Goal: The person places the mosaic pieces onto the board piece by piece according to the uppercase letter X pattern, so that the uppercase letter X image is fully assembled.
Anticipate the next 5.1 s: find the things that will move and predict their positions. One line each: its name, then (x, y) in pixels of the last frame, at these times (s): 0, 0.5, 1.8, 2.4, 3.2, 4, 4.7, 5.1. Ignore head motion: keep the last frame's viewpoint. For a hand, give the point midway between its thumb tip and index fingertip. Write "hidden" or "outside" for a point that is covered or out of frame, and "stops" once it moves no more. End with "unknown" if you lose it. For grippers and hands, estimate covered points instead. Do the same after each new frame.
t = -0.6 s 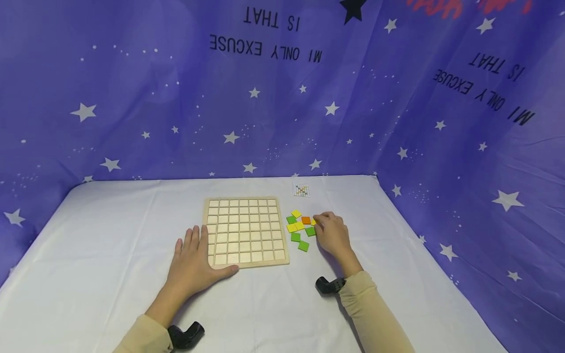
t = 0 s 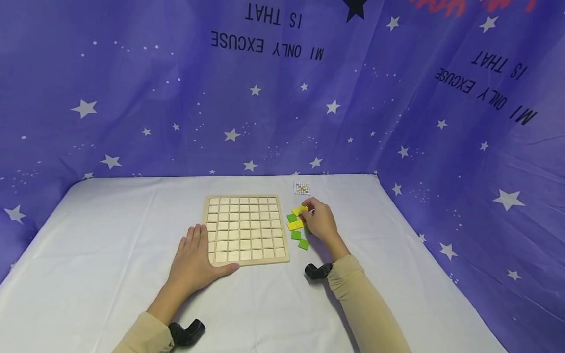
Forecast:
yellow square tile: (305, 209) (267, 203) (264, 208) stops
yellow square tile: (297, 211) hidden hidden (296, 212) (294, 206) (257, 208) (255, 213) (254, 215)
right hand: (300, 208) (264, 204) (269, 204) (297, 209) (290, 206) (253, 208) (251, 212) (250, 214)

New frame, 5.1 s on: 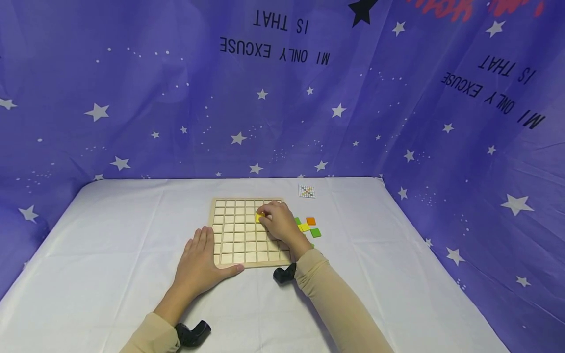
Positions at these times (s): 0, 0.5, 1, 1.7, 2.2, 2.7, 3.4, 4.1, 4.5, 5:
orange square tile: (311, 221) (311, 221) (311, 221) (311, 221) (312, 218) (279, 214) (252, 224) stops
right hand: (256, 216) (256, 219) (287, 210) (311, 219) (309, 219) (277, 215) (247, 225) (248, 227) (252, 227) (291, 218)

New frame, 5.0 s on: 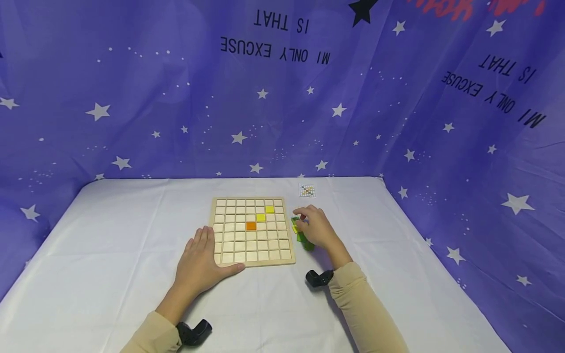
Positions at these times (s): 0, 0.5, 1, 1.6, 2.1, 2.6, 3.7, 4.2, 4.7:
yellow square tile: (305, 226) (305, 227) (306, 224) (267, 226) (241, 234) stops
right hand: (292, 218) (304, 226) (305, 225) (266, 227) (238, 233) (237, 235) (279, 225) (290, 230) (291, 228)

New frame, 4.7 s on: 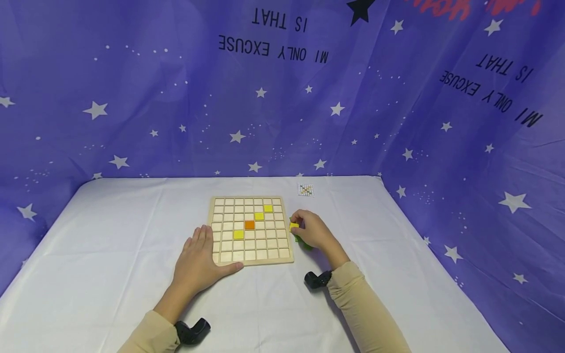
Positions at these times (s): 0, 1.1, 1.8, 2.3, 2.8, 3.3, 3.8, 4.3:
yellow square tile: (294, 226) (226, 241) stops
right hand: (289, 226) (219, 242) (220, 243) (220, 244) (220, 247) (251, 222) (298, 216) (295, 215)

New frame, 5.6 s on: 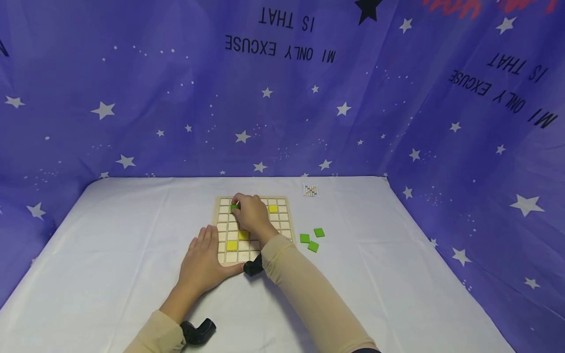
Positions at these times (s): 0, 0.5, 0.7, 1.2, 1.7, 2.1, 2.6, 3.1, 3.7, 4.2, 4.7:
green square tile: (319, 233) (319, 233) (319, 233) (319, 233) (319, 233) (319, 233) (319, 232) (311, 221) (258, 213) (244, 216) (244, 217)
right hand: (229, 208) (228, 206) (228, 208) (233, 207) (273, 203) (310, 215) (318, 235) (309, 221) (255, 213) (240, 216) (240, 218)

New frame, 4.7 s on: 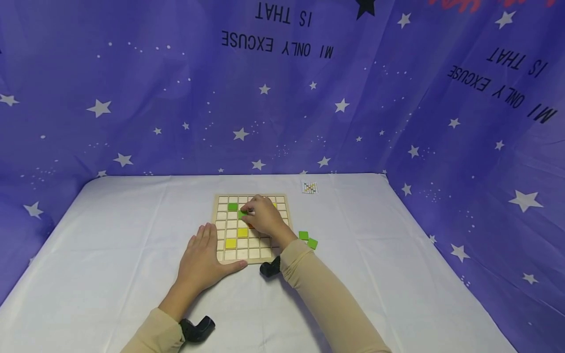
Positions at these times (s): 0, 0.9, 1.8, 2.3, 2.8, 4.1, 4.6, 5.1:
green square tile: (304, 235) (304, 235) (300, 226) (267, 230) stops
green square tile: (313, 243) (313, 243) (313, 243) (313, 243) (313, 243) (315, 245) (301, 238) (278, 238)
right hand: (239, 215) (291, 220) (294, 227) (263, 229) (259, 232) (308, 247) (295, 240) (273, 238)

